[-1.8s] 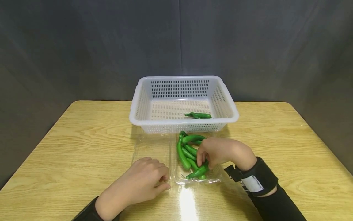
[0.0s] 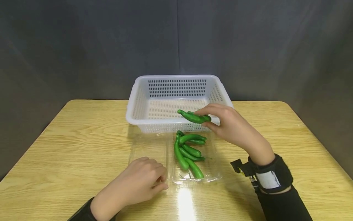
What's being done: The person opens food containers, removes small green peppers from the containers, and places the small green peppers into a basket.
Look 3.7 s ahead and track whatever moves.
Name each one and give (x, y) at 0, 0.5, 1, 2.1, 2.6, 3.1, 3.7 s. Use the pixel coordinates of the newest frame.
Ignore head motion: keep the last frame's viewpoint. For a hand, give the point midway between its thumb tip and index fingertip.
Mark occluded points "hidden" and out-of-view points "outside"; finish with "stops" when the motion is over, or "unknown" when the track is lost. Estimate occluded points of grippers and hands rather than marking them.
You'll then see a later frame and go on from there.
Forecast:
small green pepper: (194, 118) (196, 114) (197, 113) (205, 111) (206, 112) (206, 115) (205, 115)
right hand: (200, 120) (202, 115) (204, 114) (211, 112) stops

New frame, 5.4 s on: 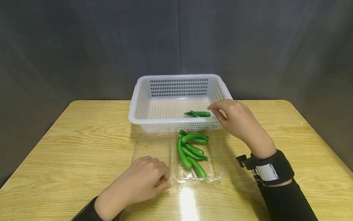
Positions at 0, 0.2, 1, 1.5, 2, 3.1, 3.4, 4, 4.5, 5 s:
right hand: (210, 111) (209, 112) (205, 114) (202, 123) (200, 132) (200, 149) (200, 149) (200, 142) (196, 140) (195, 141)

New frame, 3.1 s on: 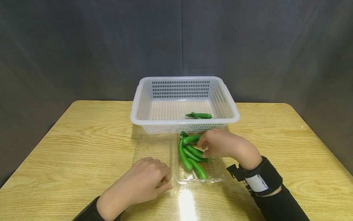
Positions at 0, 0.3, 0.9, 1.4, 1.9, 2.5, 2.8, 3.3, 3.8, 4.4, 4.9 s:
right hand: (201, 150) (201, 151) (201, 144) (197, 142) (196, 142) (194, 139) (195, 139) (197, 141) stops

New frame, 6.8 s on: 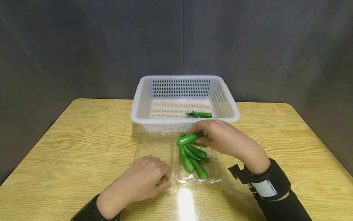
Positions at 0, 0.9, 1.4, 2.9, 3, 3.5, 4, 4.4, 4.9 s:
small green pepper: (190, 138) (190, 131) (191, 128) (198, 117) (199, 116) (202, 116) (205, 113) stops
right hand: (195, 138) (195, 132) (195, 129) (203, 116) (204, 115) (206, 115) (209, 112) (211, 112) (212, 112)

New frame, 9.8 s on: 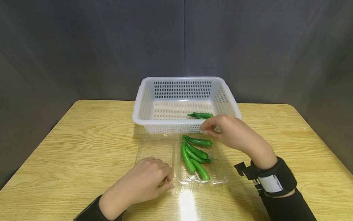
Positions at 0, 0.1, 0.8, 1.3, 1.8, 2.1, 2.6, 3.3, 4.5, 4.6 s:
right hand: (203, 132) (203, 134) (205, 147) (203, 150) (203, 152) (203, 151) (205, 151) (205, 153) (202, 150) (202, 150)

